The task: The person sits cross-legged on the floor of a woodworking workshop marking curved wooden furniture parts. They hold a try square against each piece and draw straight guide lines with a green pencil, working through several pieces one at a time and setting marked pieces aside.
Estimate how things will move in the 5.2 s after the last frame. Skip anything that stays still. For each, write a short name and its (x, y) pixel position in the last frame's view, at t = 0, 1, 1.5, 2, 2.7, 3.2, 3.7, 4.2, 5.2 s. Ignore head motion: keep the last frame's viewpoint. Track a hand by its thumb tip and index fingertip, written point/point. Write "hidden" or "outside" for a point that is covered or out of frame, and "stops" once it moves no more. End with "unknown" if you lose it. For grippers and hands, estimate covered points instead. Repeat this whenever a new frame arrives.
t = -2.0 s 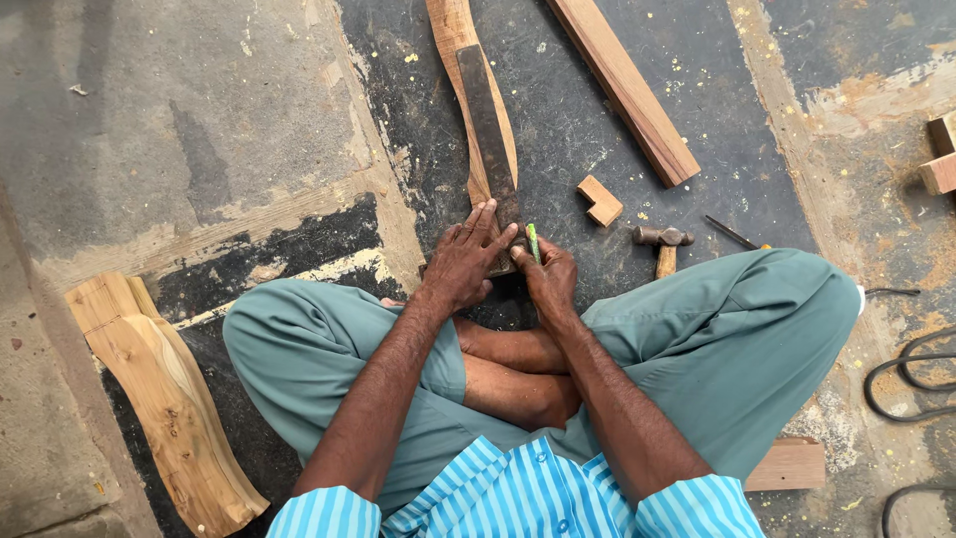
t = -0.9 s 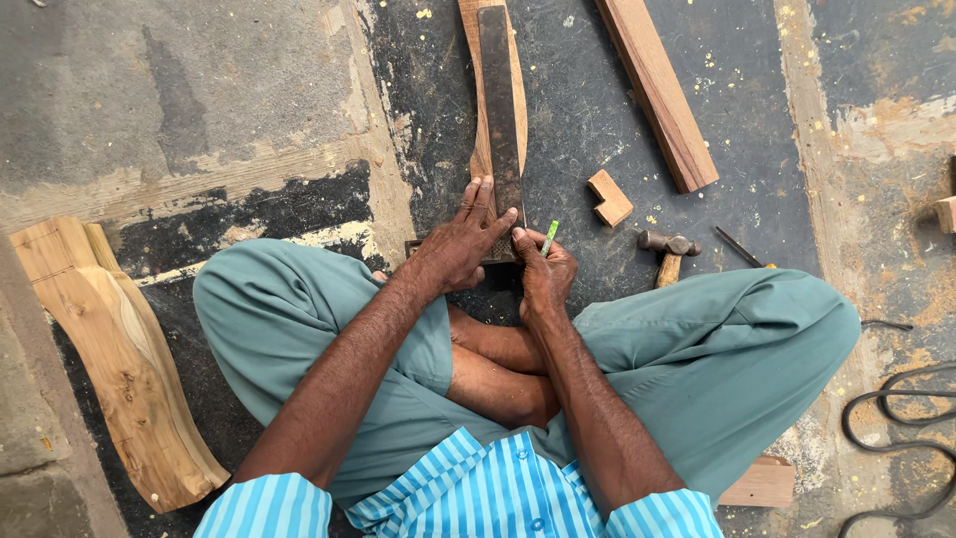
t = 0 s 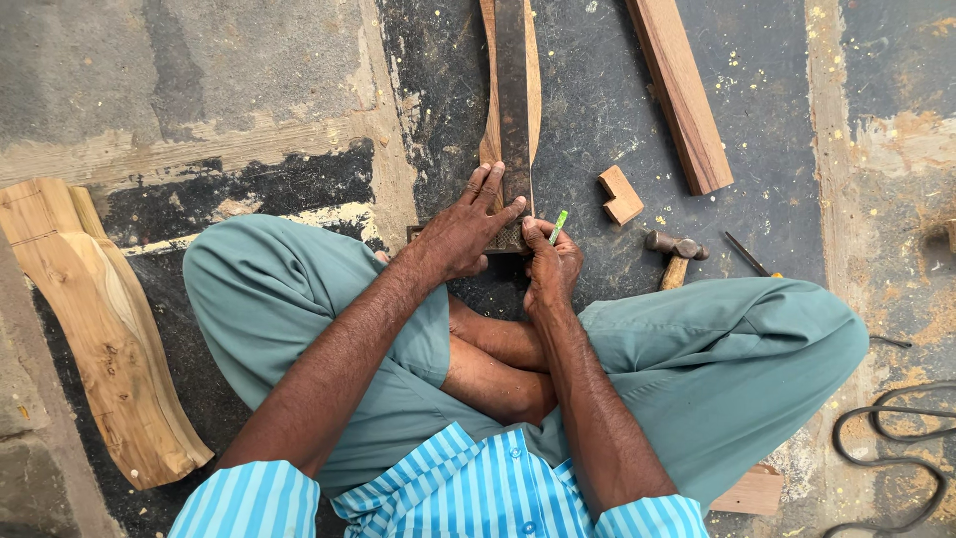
green pencil: (554, 233) (549, 233) (548, 240) (549, 249) (535, 247) (536, 246) (539, 243) (606, 210) (578, 216)
left hand: (477, 264)/(523, 200) (515, 221)/(516, 185) (508, 229)/(518, 152) (518, 219)/(525, 158) (499, 215)/(514, 158) (502, 218)/(517, 152) (513, 214)/(518, 152) (527, 216)/(527, 145) (527, 216)/(529, 146)
right hand: (528, 220)/(527, 226) (521, 225)/(529, 208) (517, 232)/(527, 217) (517, 227)/(521, 226) (512, 229)/(505, 230) (513, 229)/(510, 229) (515, 225)/(513, 227) (602, 199)/(587, 202) (559, 212)/(560, 198)

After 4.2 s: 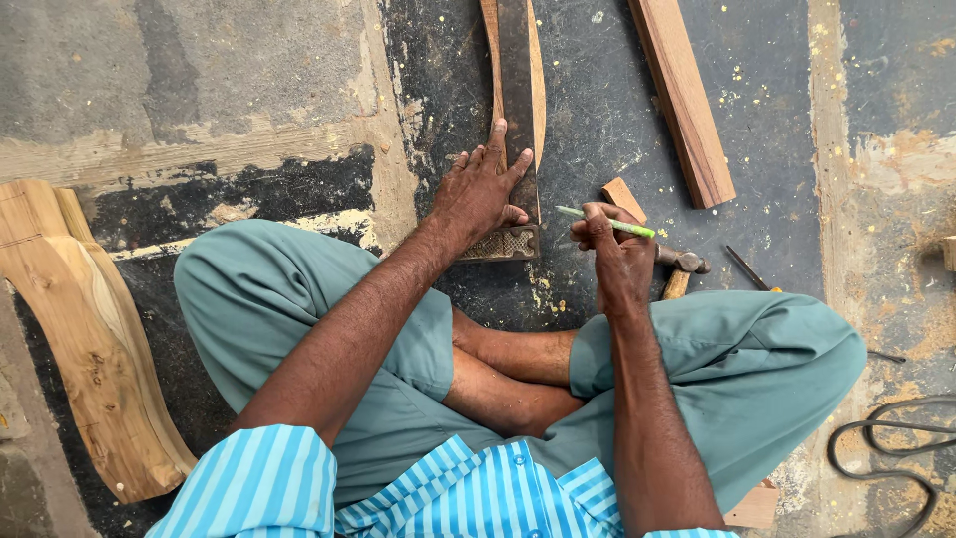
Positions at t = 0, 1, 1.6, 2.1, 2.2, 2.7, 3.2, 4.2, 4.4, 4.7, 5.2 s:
green pencil: (608, 221) (579, 227) (574, 229) (575, 170) (574, 172) (574, 226) (576, 221) (570, 208) (580, 224) (580, 208) (584, 145)
right hand: (605, 210)/(589, 212) (561, 222)/(561, 208) (556, 226)/(558, 208) (557, 179)/(556, 182) (554, 178)/(555, 174) (557, 229)/(557, 205) (562, 225)/(557, 218) (555, 211)/(555, 194) (562, 226)/(559, 212) (566, 210)/(562, 211) (572, 148)/(569, 159)

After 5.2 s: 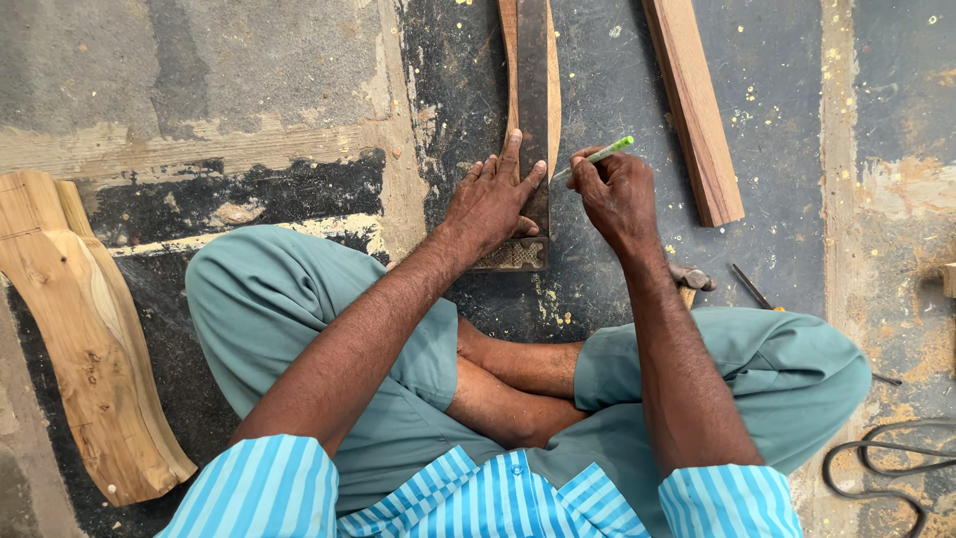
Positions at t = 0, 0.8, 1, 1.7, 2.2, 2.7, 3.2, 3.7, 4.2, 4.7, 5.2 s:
metal try square: (533, 134) (428, 138) (415, 129) (417, 132) (420, 155) stops
green pencil: (595, 157) (479, 255) (593, 243) (654, 233) (655, 195) (647, 224) (607, 226) stops
left hand: (534, 237)/(543, 166) (464, 188)/(419, 171) (451, 181)/(406, 157) (455, 189)/(437, 166) (490, 220)/(472, 183) (532, 249)/(507, 175) (534, 244)/(490, 185) stops
right hand: (583, 160)/(579, 170) (473, 262)/(472, 270) (575, 247)/(568, 253) (642, 225)/(626, 236) (611, 220)/(651, 210) (603, 225)/(610, 215) (566, 229)/(564, 219) stops

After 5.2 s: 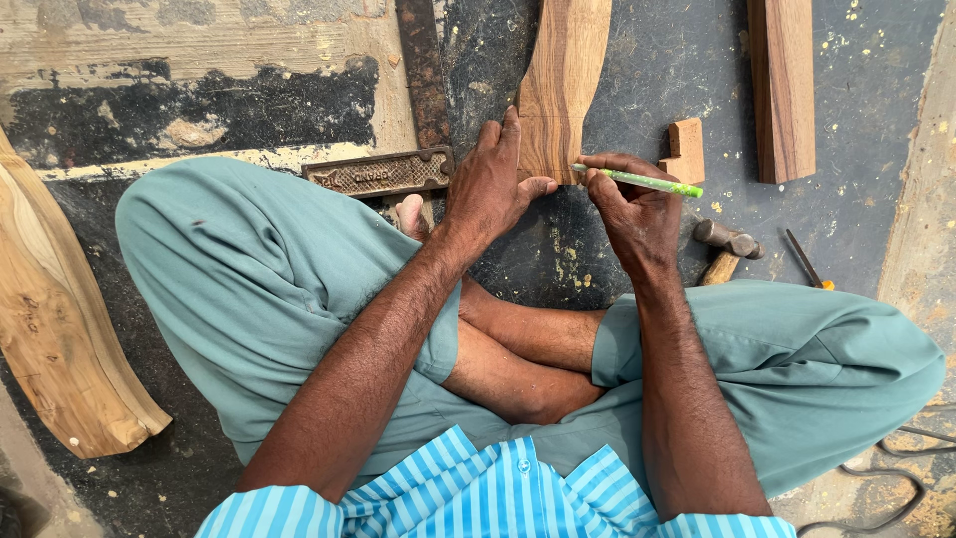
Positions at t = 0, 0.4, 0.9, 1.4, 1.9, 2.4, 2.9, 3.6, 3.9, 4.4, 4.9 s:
metal try square: (424, 72) (424, 72) (424, 72) (428, 61) (424, 13) (510, 57) (493, 61) (494, 64) (498, 67) (495, 68) (481, 72)
green pencil: (638, 179) (623, 186) (625, 186) (721, 185) (588, 197) (576, 221) (578, 215) (576, 211) (575, 211) (577, 207) (613, 185)
left hand: (555, 189)/(508, 112) (558, 187)/(509, 109) (558, 187)/(508, 109) (435, 189)/(409, 136) (517, 78)/(463, 77) (546, 116)/(510, 118) (538, 131)/(519, 88) (534, 133)/(516, 90) (531, 132)/(514, 88) (532, 135)/(523, 95) (535, 134)/(533, 97)
right hand: (592, 176)/(588, 160) (581, 178)/(581, 161) (582, 178)/(581, 163) (690, 158)/(681, 145) (548, 207)/(536, 204) (532, 218)/(528, 204) (533, 209)/(529, 190) (533, 208)/(531, 190) (531, 208)/(529, 188) (534, 206)/(532, 191) (584, 179)/(584, 174)

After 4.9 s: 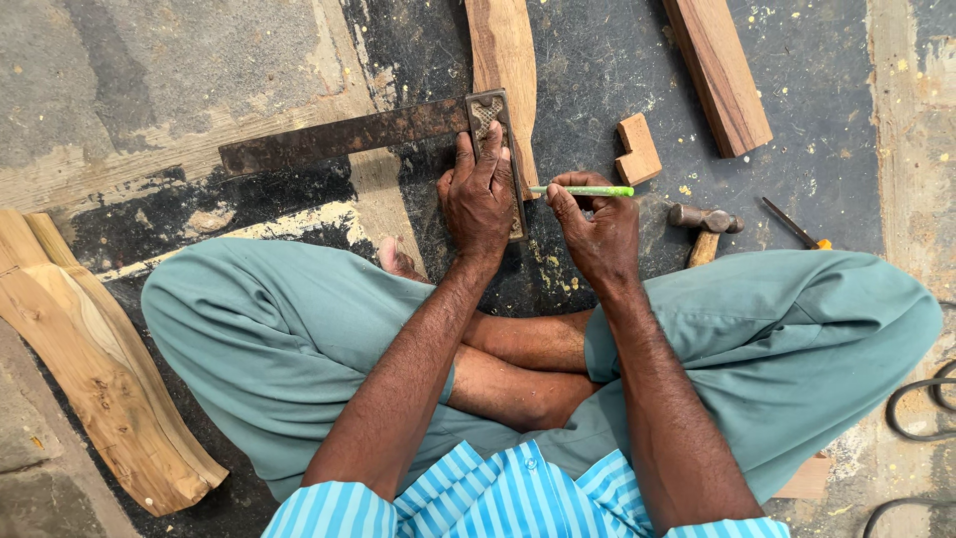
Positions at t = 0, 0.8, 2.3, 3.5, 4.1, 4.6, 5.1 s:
green pencil: (583, 190) (565, 200) (593, 174) (583, 181) (587, 180) (573, 167) (558, 163)
right hand: (553, 190)/(555, 185) (539, 201)/(540, 189) (568, 178)/(559, 174) (558, 183)/(551, 177) (560, 180)/(551, 176) (552, 176)/(548, 172) (536, 161)/(535, 143)

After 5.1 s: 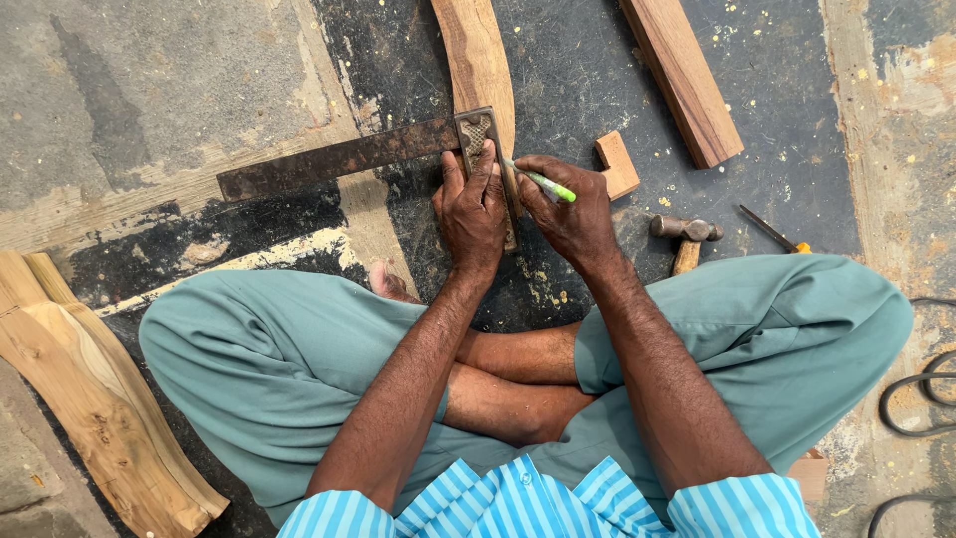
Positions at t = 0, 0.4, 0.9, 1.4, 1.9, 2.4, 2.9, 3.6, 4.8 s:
metal try square: (396, 145) (397, 144) (397, 143) (399, 144) (403, 144) (309, 149) (286, 158) stops
green pencil: (541, 181) (539, 178) (537, 143) (540, 151) (562, 134) (660, 207) (638, 200) (571, 181) (572, 150)
left hand: (497, 173)/(489, 146) (497, 171)/(489, 145) (497, 170)/(489, 144) (498, 170)/(490, 144) (504, 171)/(495, 143) (420, 160)/(372, 122) (304, 201)/(272, 162) (248, 359)/(280, 352) (207, 346)/(94, 384)
right hand: (520, 180)/(518, 163) (522, 183)/(520, 161) (523, 154)/(523, 146) (522, 161)/(520, 155) (537, 140)/(537, 130) (633, 209)/(627, 207) (622, 217)/(607, 192) (556, 203)/(558, 174) (532, 181)/(604, 141)

